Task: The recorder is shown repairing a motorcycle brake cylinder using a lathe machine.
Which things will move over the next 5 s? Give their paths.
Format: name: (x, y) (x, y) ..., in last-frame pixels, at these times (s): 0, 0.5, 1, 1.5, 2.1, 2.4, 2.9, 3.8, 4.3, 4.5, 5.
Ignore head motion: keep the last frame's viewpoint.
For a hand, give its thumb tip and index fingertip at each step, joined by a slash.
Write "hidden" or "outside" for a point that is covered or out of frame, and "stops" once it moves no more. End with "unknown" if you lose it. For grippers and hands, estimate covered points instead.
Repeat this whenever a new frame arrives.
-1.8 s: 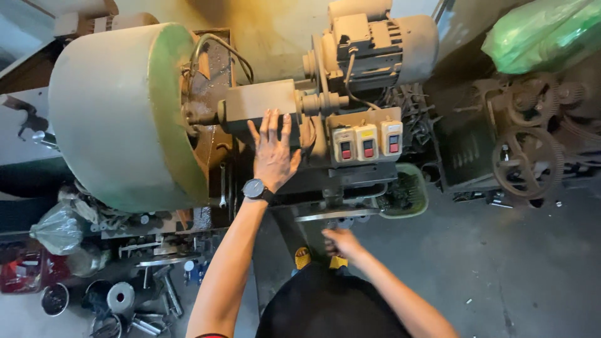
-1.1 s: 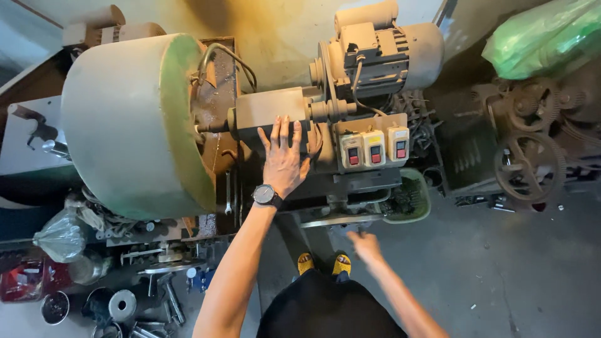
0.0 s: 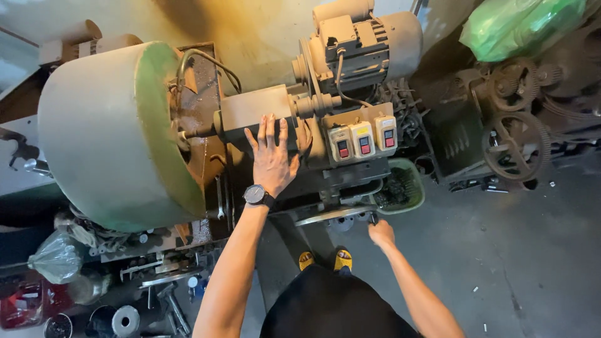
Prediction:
large metal handwheel with crank handle: (336, 215) (339, 213) (337, 214) (337, 215) (338, 215) (336, 218) (336, 218) (336, 218) (336, 218) (347, 219) (351, 209)
small metal handwheel: (169, 277) (169, 277) (169, 277) (169, 277) (169, 277) (169, 277) (165, 273) (157, 275) (184, 270) stops
boxy grinding spindle carriage: (255, 113) (250, 113) (257, 111) (254, 112) (254, 114) (260, 112) (260, 112) (260, 112) (260, 112) (276, 111) (275, 107)
left hand: (297, 160)/(282, 119) (292, 156)/(275, 118) (301, 155)/(282, 118) (299, 157)/(281, 119) (300, 158)/(279, 121) (295, 218)/(289, 200) (160, 273)/(152, 287) (159, 266)/(151, 286) (301, 188)/(293, 163) (313, 150)/(300, 115) (315, 146)/(298, 110)
right hand: (369, 224)/(374, 231) (297, 235)/(302, 244) (366, 224)/(371, 229) (327, 233)/(328, 237) (350, 230)/(351, 235) (385, 228)/(391, 226) (250, 268)/(249, 256) (227, 264)/(218, 242) (378, 228)/(382, 228) (376, 227)/(378, 232) (371, 232)/(368, 240)

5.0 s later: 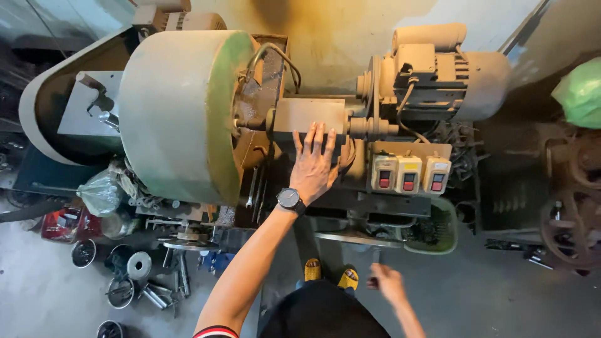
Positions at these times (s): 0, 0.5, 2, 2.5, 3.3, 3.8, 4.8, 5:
left hand: (340, 167)/(331, 129) (327, 170)/(328, 129) (337, 170)/(330, 126) stops
right hand: (376, 265)/(371, 271) (315, 252)/(317, 255) (368, 256)/(371, 263) (387, 258)/(390, 264) (376, 260)/(379, 265) (376, 260)/(380, 266) (389, 257)/(390, 261) (388, 259)/(390, 265)

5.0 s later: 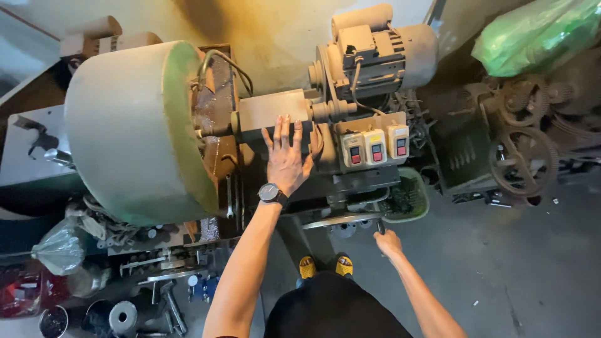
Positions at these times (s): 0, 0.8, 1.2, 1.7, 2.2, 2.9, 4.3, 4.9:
large metal handwheel with crank handle: (342, 221) (355, 218) (348, 216) (353, 224) (353, 224) (353, 224) (335, 229) (321, 236)
boxy grinding spindle carriage: (272, 115) (278, 115) (285, 107) (293, 113) (266, 134) (266, 134) (298, 111) (310, 112)
left hand: (309, 158)/(296, 120) (312, 155)/(299, 119) (318, 155)/(307, 117) (328, 158)/(317, 120) (353, 208)/(354, 174) (360, 198)/(351, 168) (328, 157)/(314, 120) (337, 164)/(327, 122)
right hand: (375, 234)/(379, 238) (345, 239)/(347, 244) (385, 233)/(387, 238) (371, 257)/(377, 261) (377, 201)/(387, 174) (371, 193)/(373, 164) (348, 238)/(351, 231) (377, 243)/(383, 240)

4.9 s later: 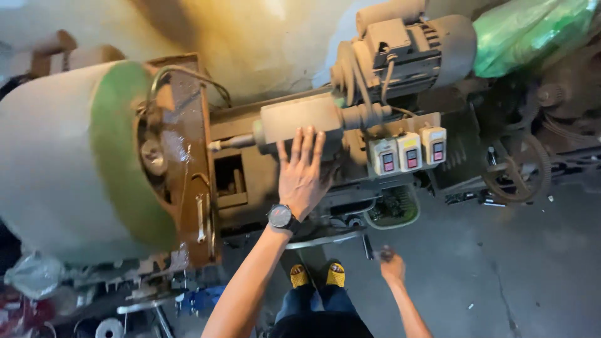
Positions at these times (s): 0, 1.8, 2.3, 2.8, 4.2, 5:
grey-green hinged chuck guard: (85, 164) hidden (71, 67) stops
shiny cylindrical plug gauge: (17, 180) (17, 180) (17, 180) (67, 239) (148, 185) (145, 183)
round steel lathe chuck: (152, 155) (152, 155) (152, 155) (152, 155) (105, 194) (102, 192)
boxy grinding spindle carriage: (300, 122) (264, 156) stops
right hand: (376, 253)/(383, 249) (212, 227)/(209, 223) (204, 231)/(201, 227) (159, 264)/(162, 241) (155, 204)/(160, 191) (168, 183)/(168, 183)

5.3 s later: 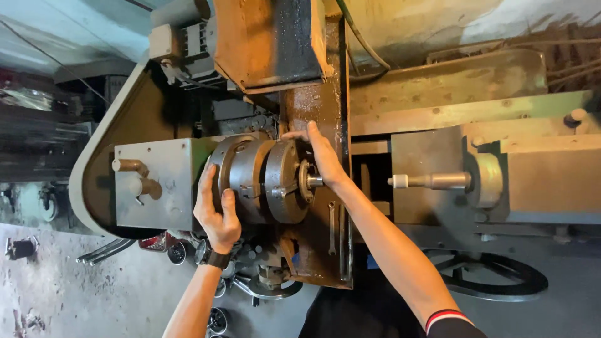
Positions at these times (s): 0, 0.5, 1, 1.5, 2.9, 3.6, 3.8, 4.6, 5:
shiny cylindrical plug gauge: (317, 181) (317, 181) (317, 181) (317, 181) (317, 181) (358, 114) (363, 123) (368, 122) (370, 130)
round steel lathe chuck: (261, 180) (257, 178) (256, 194) (249, 187) (265, 151) stops
long hooked steel wrench: (342, 235) (342, 235) (342, 235) (328, 240) (269, 281) (279, 252) (281, 248) (292, 243) (321, 264)
left hand: (227, 189)/(212, 165) (223, 187)/(209, 165) (218, 194)/(201, 176) (220, 190)/(196, 171) (246, 247)/(217, 233) (335, 122)/(335, 114) (338, 119)/(337, 114) (338, 129)/(334, 125) (349, 143)/(337, 131)
right hand: (315, 122)/(286, 137) (306, 122)/(283, 138) (333, 175)/(332, 164) (346, 269)/(365, 245) (324, 276)/(300, 268) (304, 228)/(298, 222) (305, 228)/(297, 222) (304, 226)/(296, 222) (355, 269)/(345, 268)

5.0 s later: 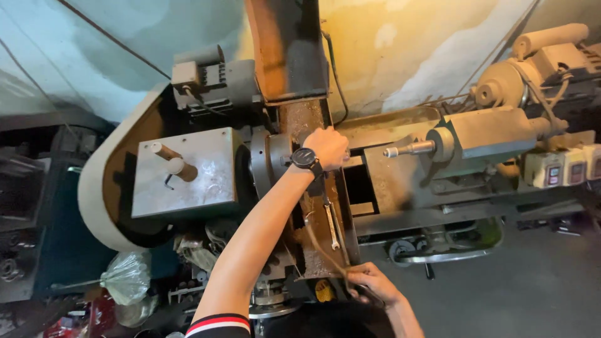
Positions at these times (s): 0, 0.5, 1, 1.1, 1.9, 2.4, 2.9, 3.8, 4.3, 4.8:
large metal handwheel with crank handle: (446, 251) (446, 251) (446, 251) (446, 251) (446, 251) (446, 251) (446, 285) (423, 282) (431, 278) (445, 281)
grey-green hinged chuck guard: (286, 49) (286, 49) (286, 49) (286, 49) outside outside (272, 193) (335, 170) stops
shiny cylindrical plug gauge: (351, 161) (351, 135) (187, 234) (184, 236) (228, 212) hidden hidden hidden hidden hidden
long hooked steel wrench: (327, 255) (350, 226) (352, 231) stops
left hand: (343, 161)/(333, 154) (357, 144)/(349, 135) (199, 233)/(184, 234) (197, 239)/(185, 238) outside outside (279, 292)/(223, 297) (478, 316)/(471, 292) (464, 303)/(457, 285) (459, 312)/(452, 297)
right hand: (349, 272)/(339, 277) (355, 256)/(360, 242) (391, 278)/(387, 269) (387, 281)/(382, 272) unknown

